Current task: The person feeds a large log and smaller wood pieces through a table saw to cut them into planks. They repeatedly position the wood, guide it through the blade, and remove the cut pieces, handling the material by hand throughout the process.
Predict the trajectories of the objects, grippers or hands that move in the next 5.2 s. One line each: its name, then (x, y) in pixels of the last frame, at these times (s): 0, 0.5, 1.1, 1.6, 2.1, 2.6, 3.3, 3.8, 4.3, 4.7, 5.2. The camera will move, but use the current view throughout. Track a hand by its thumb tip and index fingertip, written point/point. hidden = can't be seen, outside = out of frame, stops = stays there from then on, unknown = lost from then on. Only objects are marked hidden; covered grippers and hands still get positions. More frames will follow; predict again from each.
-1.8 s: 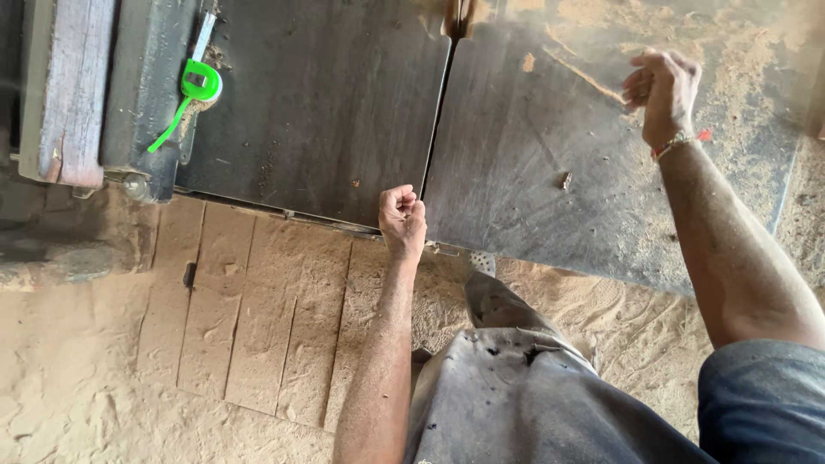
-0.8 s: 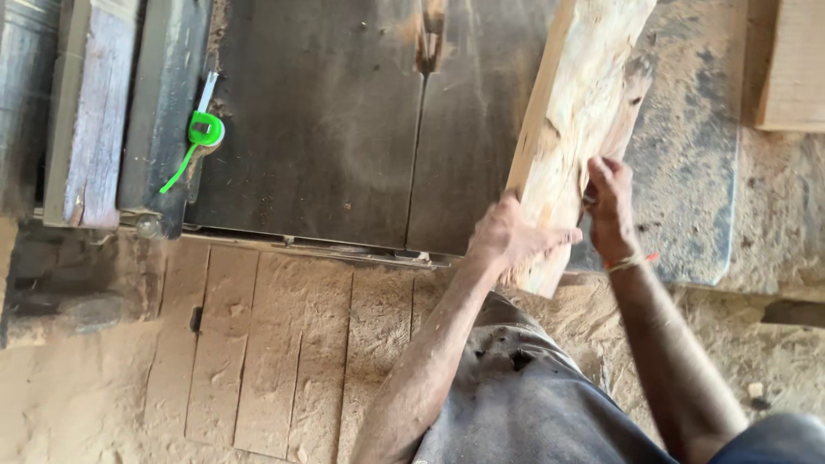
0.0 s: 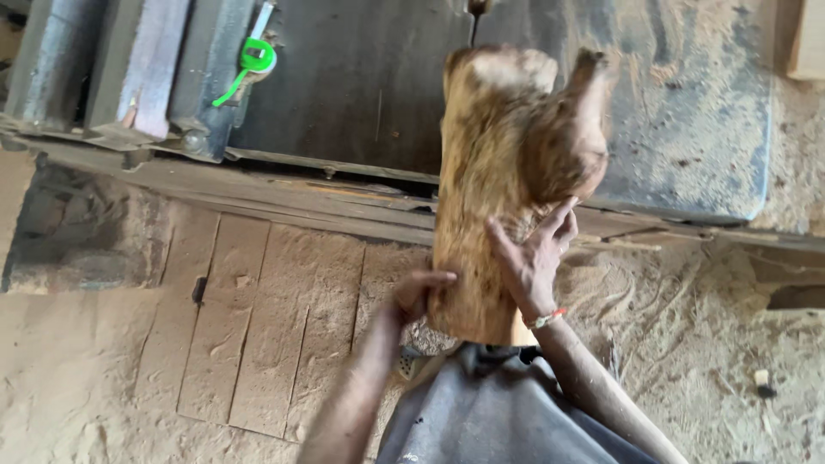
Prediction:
pale knotty log slab with branch stub: (509, 187) (502, 138) (503, 87) (508, 87) (508, 81) (513, 80) (514, 71) (521, 50) (515, 37) stops
left hand: (456, 276)/(469, 260) (450, 208)/(466, 220) (500, 220)/(444, 190) (510, 219)/(451, 184) (509, 211)/(452, 177) (512, 207)/(454, 173) (514, 193)/(458, 161) (521, 162)/(465, 133) (520, 131)/(463, 105) (516, 121)/(454, 104) (523, 123)/(457, 103)
right hand: (489, 224)/(581, 201) (474, 181)/(554, 144) (513, 185)/(542, 159) (523, 174)/(553, 167) (525, 168)/(548, 166) (531, 161)/(550, 161) (536, 147)/(555, 148) (544, 118)/(560, 118) (544, 88)/(555, 89) (524, 73)/(561, 71) (521, 66)/(562, 65)

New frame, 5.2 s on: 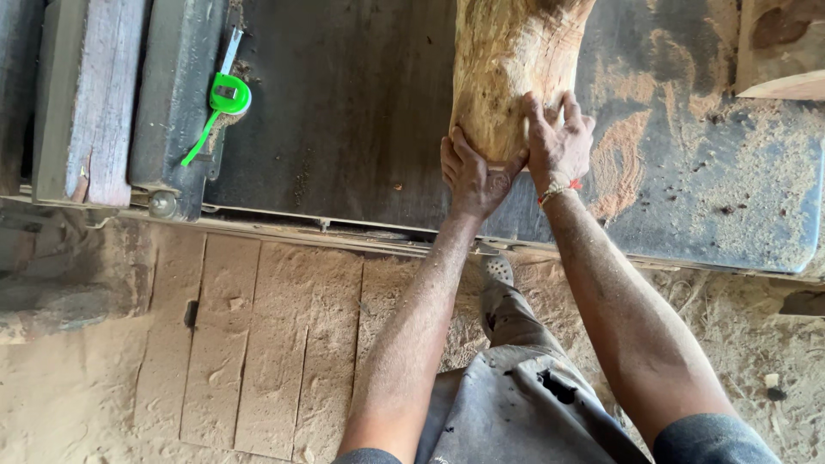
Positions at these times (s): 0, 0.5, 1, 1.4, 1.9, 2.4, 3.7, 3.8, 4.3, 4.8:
pale knotty log slab with branch stub: (518, 54) (520, 49) (518, 34) (515, 23) (515, 9) outside outside outside (558, 82) (487, 214)
left hand: (526, 158)/(452, 127) (529, 132)/(458, 102) (532, 97)/(461, 69) (539, 66)/(466, 41) (543, 39)/(469, 13) (519, 37)/(452, 14) (471, 136)/(453, 108) (479, 139)/(455, 116) (480, 170)/(472, 165) (458, 328)/(434, 304)
right hand: (527, 98)/(573, 93) (551, 71)/(576, 69) (557, 33)/(580, 30) (563, 4)/outside outside outside outside (566, 22)/outside (489, 191)/(565, 167) (494, 335)/(523, 306)

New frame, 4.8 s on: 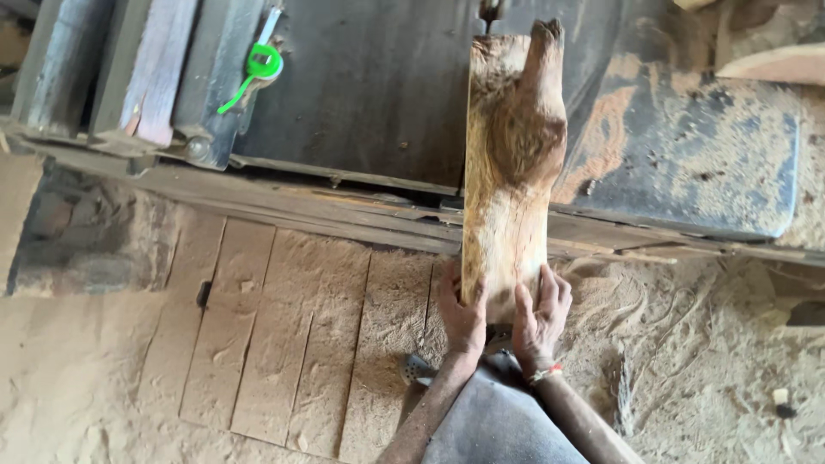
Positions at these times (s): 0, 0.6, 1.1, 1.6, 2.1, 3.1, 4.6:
pale knotty log slab with branch stub: (513, 168) (510, 102) (508, 104) (512, 96) (523, 71) (521, 37) (512, 62)
left hand: (484, 275)/(458, 259) (493, 213)/(436, 201) (501, 224)/(451, 194) (504, 213)/(453, 182) (513, 183)/(461, 153) (514, 124)/(454, 108) (517, 85)/(466, 86)
right hand: (519, 285)/(547, 262) (538, 204)/(550, 191) (533, 210)/(539, 189) (534, 202)/(540, 176) (544, 174)/(548, 149) (537, 124)/(550, 102) (536, 104)/(551, 83)

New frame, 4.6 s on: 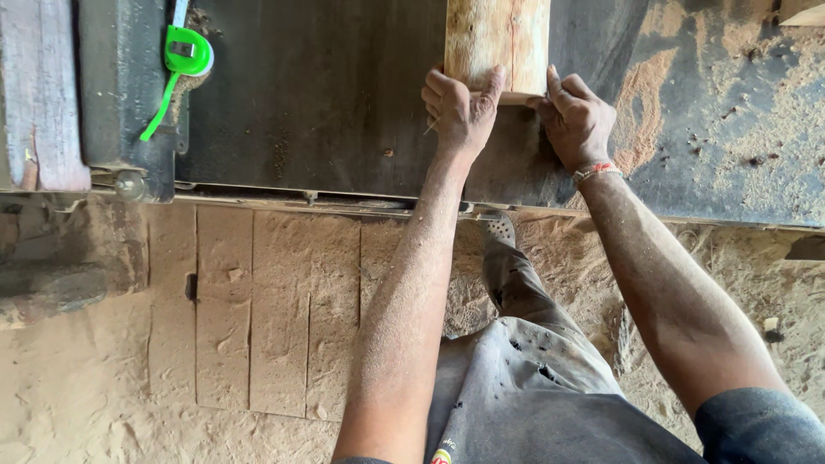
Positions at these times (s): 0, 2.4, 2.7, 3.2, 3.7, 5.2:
pale knotty log slab with branch stub: (498, 36) hidden hidden (623, 7) (572, 146) (486, 111)
left hand: (505, 72)/(441, 68) (454, 95)/(451, 76) (447, 140)/(445, 127) (466, 179)/(451, 166) (542, 329)/(504, 263) (474, 223)/(454, 213)
right hand: (530, 97)/(549, 68) outside (625, 49)/(621, 43) (660, 79)/(684, 62) (535, 214)/(577, 184) (500, 234)/(509, 205)

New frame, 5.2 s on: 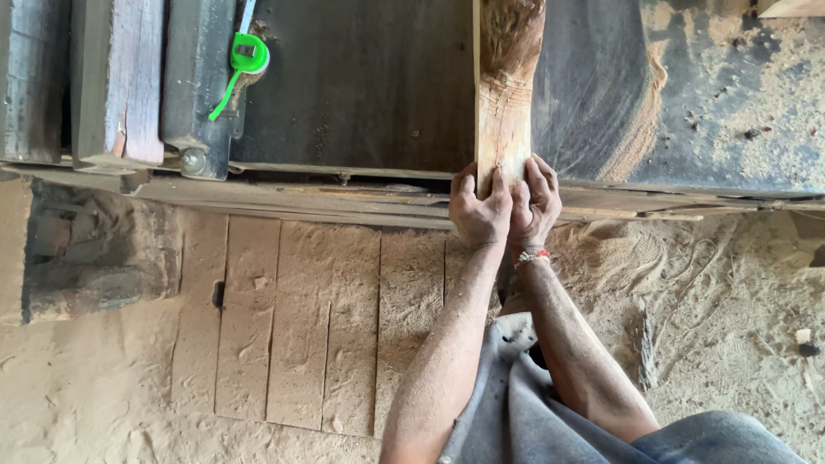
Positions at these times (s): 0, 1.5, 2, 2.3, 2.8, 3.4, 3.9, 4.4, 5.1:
pale knotty log slab with branch stub: (507, 71) (513, 54) (509, 41) (504, 43) (502, 43) (506, 53) (511, 31) (498, 23) outside
left hand: (498, 169)/(479, 164) (508, 118)/(487, 116) (505, 98)/(485, 99) (502, 81)/(482, 83) (497, 68)/(479, 70) (494, 49)/(479, 54) (487, 12)/(489, 27) (480, 34)/(477, 36) (480, 121)/(483, 110)
right hand: (523, 183)/(530, 159) (532, 138)/(536, 112) (529, 117)/(532, 94) (526, 102)/(528, 79) (522, 90)/(523, 67) (534, 64)/(528, 59) (540, 39)/(534, 32) outside/(539, 2) unknown

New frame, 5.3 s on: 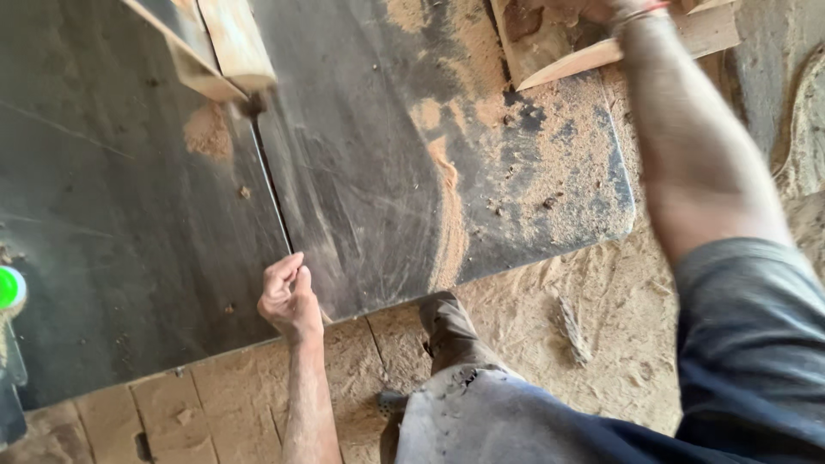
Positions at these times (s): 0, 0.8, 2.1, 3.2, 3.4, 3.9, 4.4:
half-round log slab with patchy bark: (580, 32) (404, 207) (304, 258) (310, 247) (312, 239) (305, 226) (300, 215)
left hand: (305, 268)/(300, 257) (361, 345)/(336, 309) (389, 384)/(312, 361) (371, 363)/(312, 336) (368, 350)/(310, 322) (355, 330)/(296, 300) (338, 305)/(284, 277)
right hand: (578, 20)/outside (391, 303)/(452, 253) (382, 333)/(400, 290) (398, 325)/(402, 283) (397, 312)/(400, 270) (387, 282)/(388, 241) (370, 261)/(374, 218)

